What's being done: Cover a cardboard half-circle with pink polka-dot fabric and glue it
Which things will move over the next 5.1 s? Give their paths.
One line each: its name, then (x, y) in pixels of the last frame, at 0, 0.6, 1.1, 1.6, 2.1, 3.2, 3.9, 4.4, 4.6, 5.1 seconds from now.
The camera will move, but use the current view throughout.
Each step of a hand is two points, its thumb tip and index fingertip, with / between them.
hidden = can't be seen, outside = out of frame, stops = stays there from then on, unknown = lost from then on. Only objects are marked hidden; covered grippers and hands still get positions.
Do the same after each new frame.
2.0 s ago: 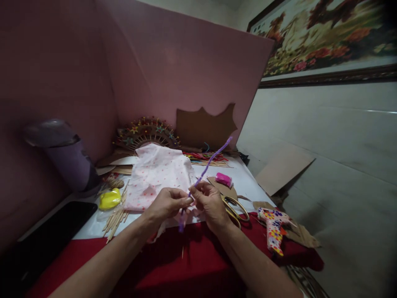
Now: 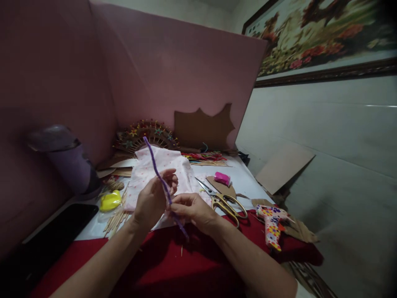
purple pipe cleaner: (166, 187) (195, 178) (206, 172) (205, 170) (212, 166) (222, 174) stops
pink polka-dot fabric: (158, 172) (169, 179) (157, 175) (161, 176) (157, 181) hidden (162, 183) (155, 180) (157, 189) (158, 194)
gold-handled scissors: (221, 201) (221, 201) (221, 201) (221, 201) (221, 201) (217, 190) (215, 194) (215, 200) stops
left hand: (164, 176)/(174, 172) (168, 173)/(163, 179) (212, 161)/(212, 157) (173, 200)/(173, 201) (167, 215)/(167, 216) unknown
right hand: (172, 205)/(170, 210) (192, 183)/(190, 187) (201, 177)/(198, 177) (206, 174)/(205, 179) (217, 172)/(214, 171) (223, 193)/(225, 190) (223, 198)/(222, 193) (192, 212)/(192, 204) (197, 210)/(195, 212) (198, 211)/(196, 211)

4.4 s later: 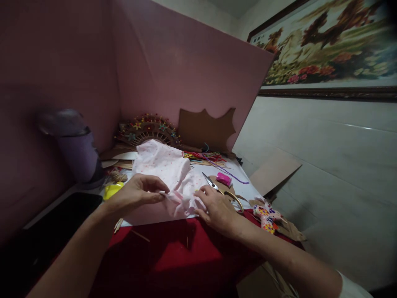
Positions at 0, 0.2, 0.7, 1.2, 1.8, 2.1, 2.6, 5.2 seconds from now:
pink polka-dot fabric: (164, 174) (166, 183) (166, 188) (166, 180) (173, 176) (180, 174) (179, 169) (178, 106)
left hand: (165, 196)/(167, 193) (153, 179)/(158, 181) (163, 197)/(153, 205) (156, 195)/(162, 198) (157, 160)/(159, 165) (182, 152)/(180, 150) (188, 191)/(191, 187) (179, 11)/outside
right hand: (197, 207)/(196, 200) (201, 206)/(198, 207) (202, 207)/(199, 207) (194, 221)/(195, 225) (198, 168)/(201, 170) (210, 164)/(211, 158) (208, 171)/(208, 169) (218, 73)/(219, 87)

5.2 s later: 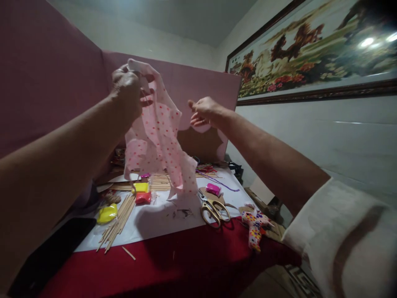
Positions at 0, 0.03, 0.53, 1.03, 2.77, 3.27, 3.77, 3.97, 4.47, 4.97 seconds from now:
pink polka-dot fabric: (158, 132) (158, 133) (146, 136) (146, 135) (179, 140) (172, 168) (172, 186) (169, 191) (172, 193) (175, 196)
thin pink fabric strip: hidden hidden hidden (154, 193) (148, 170) hidden hidden hidden hidden hidden
left hand: (144, 76)/(145, 66) (144, 77)/(144, 67) (146, 48)/(156, 57) (107, 43)/(120, 52) unknown
right hand: (184, 105)/(189, 114) (180, 112)/(187, 120) (150, 184)/(153, 185) (199, 154)/(198, 154) (216, 113)/(212, 116) (168, 190)/(167, 191) (194, 201)/(192, 200) (193, 187)/(193, 182) (198, 187)/(196, 187) (210, 210)/(205, 206)

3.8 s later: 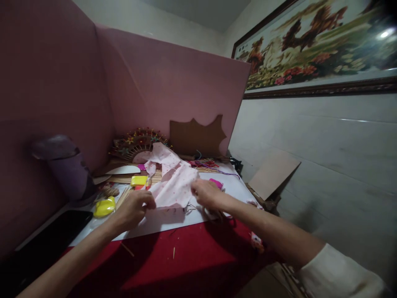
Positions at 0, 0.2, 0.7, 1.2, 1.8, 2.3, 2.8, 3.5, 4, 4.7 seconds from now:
pink polka-dot fabric: (172, 180) (169, 185) (172, 188) (176, 192) (168, 212) (169, 213) (174, 207) (178, 204) (177, 212) (176, 212)
left hand: (145, 206)/(154, 210) (142, 208)/(149, 212) (159, 215)/(159, 221) (160, 223)/(163, 230) (123, 257)/(137, 263) (169, 189)/(168, 191) (164, 174)/(160, 171) (195, 179)/(192, 180) (185, 194)/(184, 198) (186, 198)/(182, 198)
right hand: (195, 196)/(193, 195) (193, 182)/(194, 177) (199, 182)/(197, 182) (212, 206)/(207, 202) (212, 248)/(203, 245) (208, 244)/(201, 248) (208, 244)/(205, 249) (208, 243)/(209, 251) (210, 251)/(209, 254) (210, 246)/(207, 251)

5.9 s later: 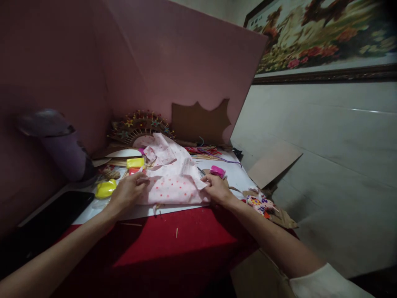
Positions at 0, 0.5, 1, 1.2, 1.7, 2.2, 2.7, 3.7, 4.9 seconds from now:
pink polka-dot fabric: (172, 175) (171, 173) (166, 173) (166, 173) (166, 173) (166, 173) (166, 173) (166, 173) (183, 169)
gold-handled scissors: (207, 175) (207, 175) (209, 185) (213, 184) (214, 176) (215, 181) stops
thin pink fabric strip: (155, 208) (155, 208) (155, 208) (155, 208) (155, 208) (155, 208) (155, 208) hidden (135, 184)
right hand: (202, 186)/(199, 184) (198, 182)/(200, 181) (218, 195)/(212, 184) (224, 191)/(219, 183) (223, 182)/(221, 177) (183, 205)/(182, 187) (175, 228)/(181, 197) (168, 220)/(169, 196) (163, 222)/(178, 196)

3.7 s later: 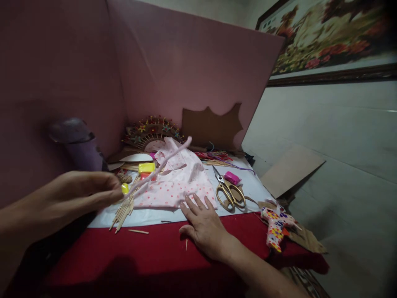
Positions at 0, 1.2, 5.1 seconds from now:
pink polka-dot fabric: (177, 180) (194, 176) hidden
right hand: (178, 230)/(179, 203) (173, 231)/(188, 204) (176, 188)/(160, 189)

